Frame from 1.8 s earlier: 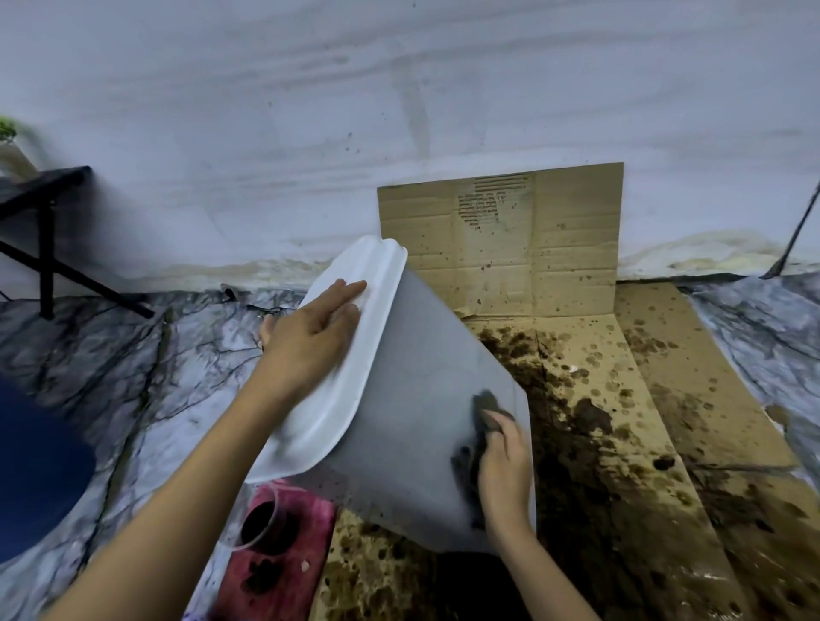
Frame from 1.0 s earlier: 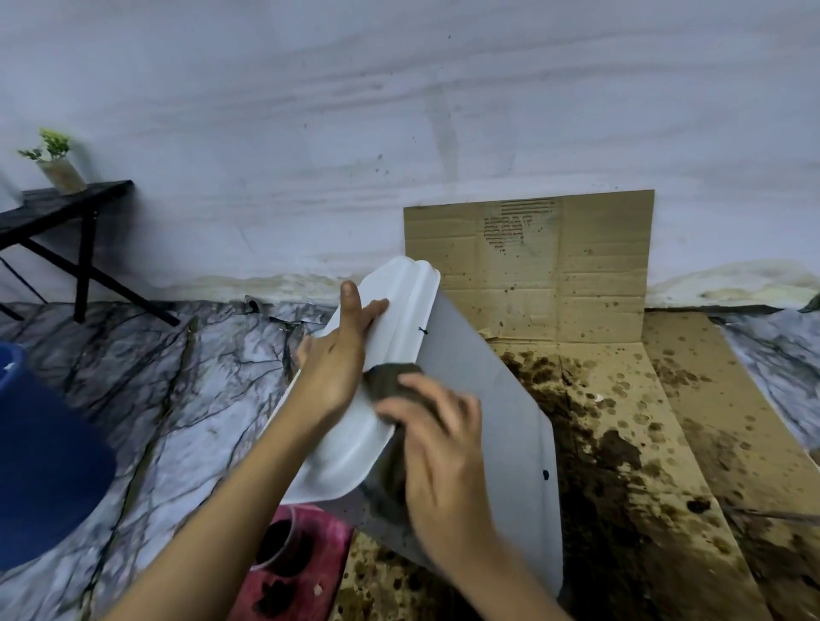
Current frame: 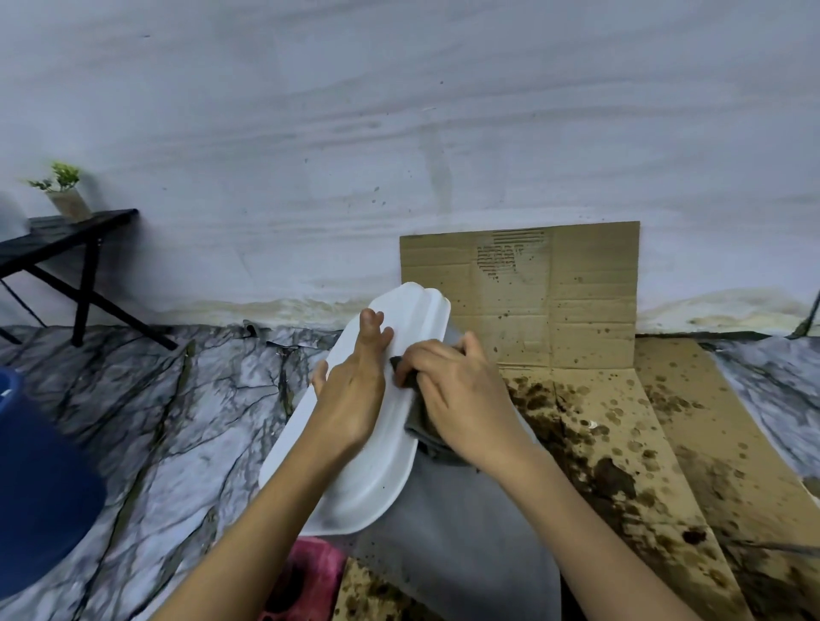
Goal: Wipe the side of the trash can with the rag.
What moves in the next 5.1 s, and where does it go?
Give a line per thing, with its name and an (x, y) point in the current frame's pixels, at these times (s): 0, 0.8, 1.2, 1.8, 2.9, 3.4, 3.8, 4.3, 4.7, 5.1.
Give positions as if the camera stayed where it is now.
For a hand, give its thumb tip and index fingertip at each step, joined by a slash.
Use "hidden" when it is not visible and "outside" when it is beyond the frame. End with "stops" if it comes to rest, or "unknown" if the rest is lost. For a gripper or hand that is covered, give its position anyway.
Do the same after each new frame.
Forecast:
gray pedal trash can with white lid: (416, 464) (425, 448) (422, 437) (428, 454) (432, 437) (434, 452) (439, 457) (416, 453) stops
dark olive rag: (425, 420) (437, 353) (459, 328) (443, 366) (404, 506) (489, 427) (432, 418) (515, 527) (409, 529) (467, 563)
left hand: (366, 308)/(396, 304) (374, 320)/(402, 315) (375, 322)/(395, 316) (376, 310)/(407, 315) (389, 326)/(425, 332) (433, 387)/(425, 347) (447, 384)/(444, 342) (409, 381)/(406, 339) (405, 383)/(401, 339) (401, 379)/(398, 340)
right hand: (423, 365)/(395, 379) (441, 310)/(421, 319) (440, 284)/(411, 288) (445, 324)/(432, 314) (404, 535)/(371, 510) (506, 399)/(506, 382) (455, 329)/(434, 323) (532, 481)/(534, 474) (424, 498)/(428, 450) (491, 523)/(496, 494)

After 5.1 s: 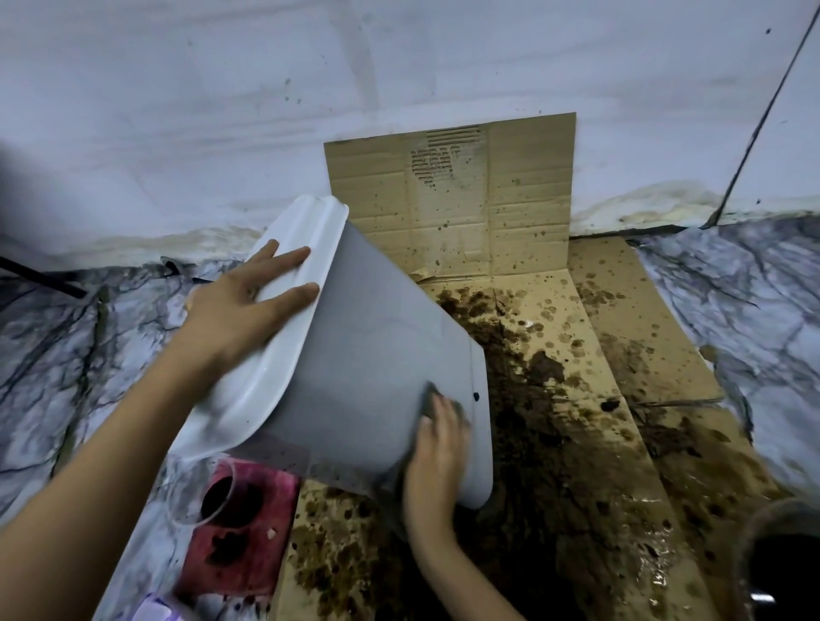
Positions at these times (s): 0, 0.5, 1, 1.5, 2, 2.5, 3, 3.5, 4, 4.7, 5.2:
gray pedal trash can with white lid: (340, 359) (336, 358) (339, 357) (393, 359) (450, 417) (438, 396) (435, 317) (438, 310) (444, 321) (450, 310) (454, 310)
dark olive rag: (407, 455) (462, 444) (369, 430) (476, 467) (589, 386) (498, 302) (455, 337) (425, 352) (453, 251) (504, 322) (513, 449)
left hand: (317, 285)/(311, 243) (312, 268)/(314, 244) (321, 262)/(331, 247) (453, 242)/(452, 243) (415, 300)/(407, 260) (397, 370)/(387, 289) (400, 197)/(413, 172) (399, 175)/(408, 163) (441, 180)/(413, 154) (437, 173)/(411, 152) (443, 174)/(418, 149)
right hand: (428, 417)/(433, 392) (467, 394)/(482, 384) (377, 406)/(382, 369) (502, 408)/(491, 393) (651, 264)/(615, 232) (476, 231)/(470, 239) (449, 346)/(465, 309) (383, 372)/(366, 336) (475, 273)/(452, 242) (512, 350)/(504, 314) (519, 483)/(499, 448)

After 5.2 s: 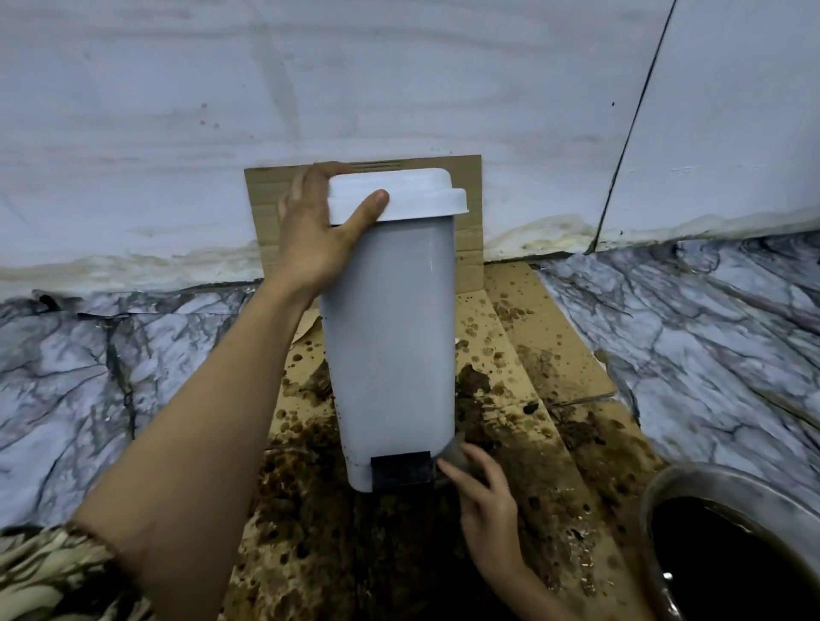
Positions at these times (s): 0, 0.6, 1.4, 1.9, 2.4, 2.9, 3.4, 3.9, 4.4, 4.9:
dark olive rag: (454, 456) (383, 457) (399, 429) (346, 374) (360, 390) (451, 468) (438, 408) (353, 384) (372, 370) (378, 327)
left hand: (377, 195)/(351, 173) (378, 200)/(352, 177) (391, 195)/(363, 177) (382, 202)/(357, 181) (378, 202)/(354, 181) (375, 201)/(351, 179) (377, 197)/(356, 175) (294, 144)/(364, 175) (286, 156)/(362, 179) (317, 166)/(372, 180)
right hand: (461, 490)/(441, 456) (407, 484)/(358, 474) (353, 480)/(344, 475) (319, 421)/(329, 391) (367, 427)/(343, 383) (451, 483)/(447, 435) (442, 398)/(459, 355) (367, 403)/(319, 369) (342, 392)/(314, 362) (399, 352)/(363, 309)

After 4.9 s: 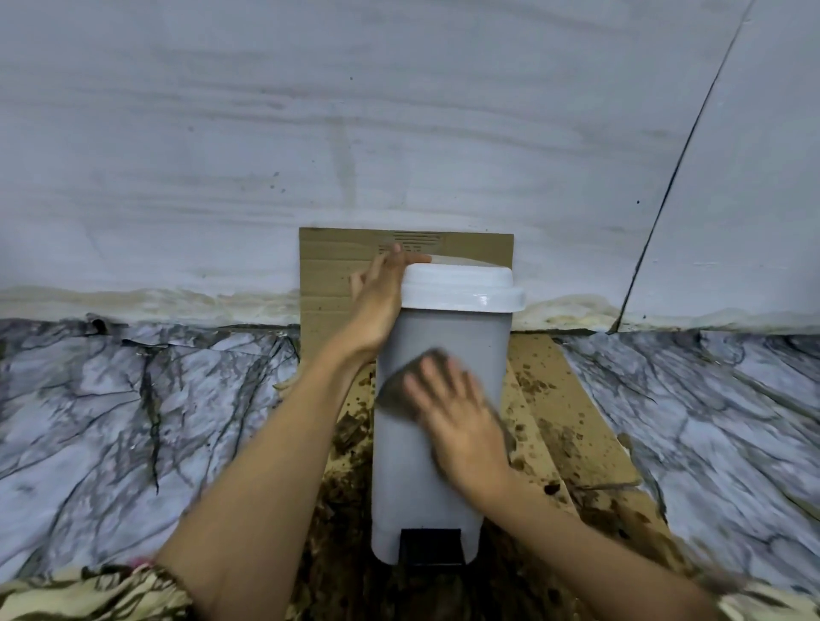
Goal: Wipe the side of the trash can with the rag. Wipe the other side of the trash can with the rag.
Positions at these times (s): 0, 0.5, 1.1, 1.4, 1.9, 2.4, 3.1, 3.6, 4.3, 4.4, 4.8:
gray pedal trash can with white lid: (438, 403) (435, 402) (429, 399) (435, 400) (436, 397) (436, 394) (443, 424) (445, 488) (452, 468) (462, 479) (452, 470)
dark olive rag: (416, 391) (465, 371) (465, 361) (473, 480) (489, 454) (415, 482) (562, 444) (590, 407) stops
left hand: (389, 248)/(431, 261) (390, 254)/(421, 260) (394, 261)/(415, 260) (394, 260)/(414, 259) (394, 257)/(412, 262) (391, 258)/(412, 259) (399, 308)/(421, 304) (405, 444)/(408, 427) (445, 396)/(417, 407) (464, 429)/(430, 449) (330, 336)/(326, 348)
right hand: (434, 417)/(409, 373) (479, 373)/(485, 328) (465, 349)/(489, 318) (485, 460)/(480, 447) (489, 441)/(495, 419) (436, 517)/(393, 488) (567, 455)/(547, 400) (457, 297)/(468, 263) (542, 351)/(545, 326) (552, 362)/(559, 351) (588, 370)/(574, 385)

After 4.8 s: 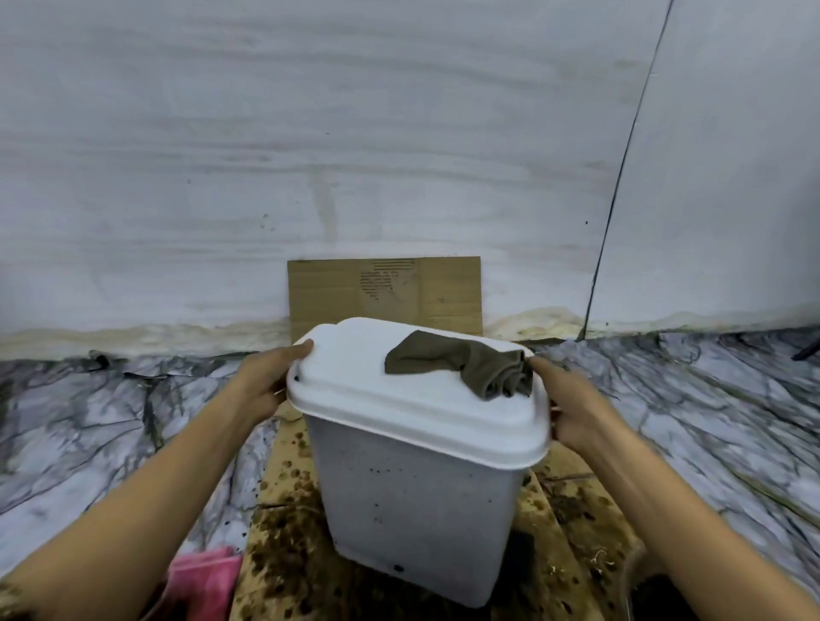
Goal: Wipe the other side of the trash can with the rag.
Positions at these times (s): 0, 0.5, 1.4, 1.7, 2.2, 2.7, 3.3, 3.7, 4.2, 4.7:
gray pedal trash can with white lid: (418, 451) (411, 456) (405, 423) (409, 412) (406, 422) stops
dark olive rag: (461, 362) (412, 354) (427, 342) (376, 425) (371, 313) (402, 298) (413, 309) (381, 470) (446, 402) (482, 337)
left hand: (314, 348)/(312, 360) (305, 371)/(274, 363) (374, 315)/(377, 311) (372, 308)/(374, 309) (357, 319)/(370, 310) (359, 309)/(379, 306) (360, 309)/(379, 308) (367, 309)/(375, 307) stops
right hand: (519, 361)/(512, 374) (436, 332)/(440, 316) (447, 377)/(463, 350) (397, 459)/(374, 437) (417, 324)/(390, 317) (466, 322)/(426, 285) (481, 348)/(447, 305) (412, 517)/(369, 499) (474, 458)/(445, 413) (498, 379)/(505, 329)

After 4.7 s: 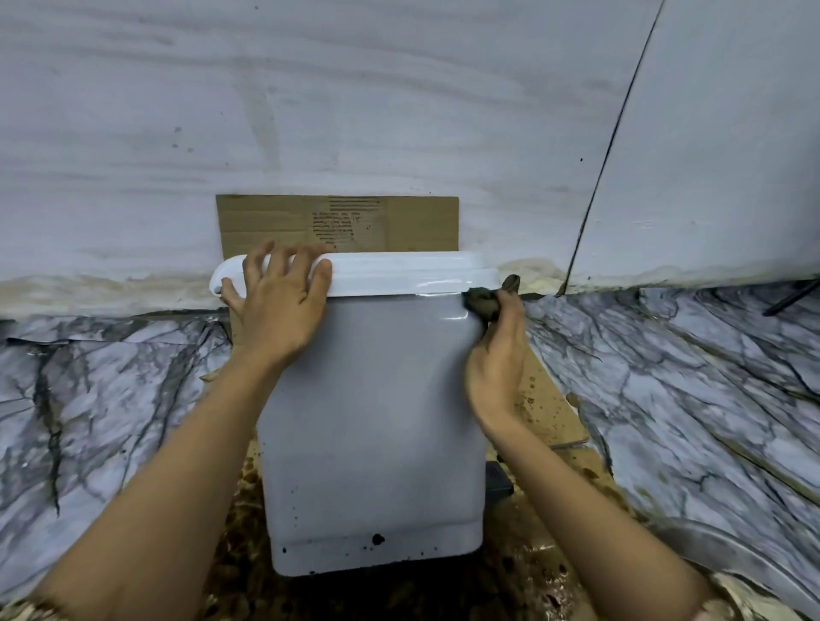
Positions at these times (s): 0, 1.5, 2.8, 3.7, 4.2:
dark olive rag: (487, 305) (371, 513) (391, 444) (451, 493) (307, 510)
left hand: (320, 262)/(325, 256) (319, 262)/(326, 253) (319, 266)/(321, 258) (322, 263)/(324, 254) (292, 255)/(305, 258)
right hand: (489, 352)/(500, 288) (403, 551)/(345, 535) (379, 489)/(354, 453) (471, 565)/(443, 489) (297, 562)/(263, 543)

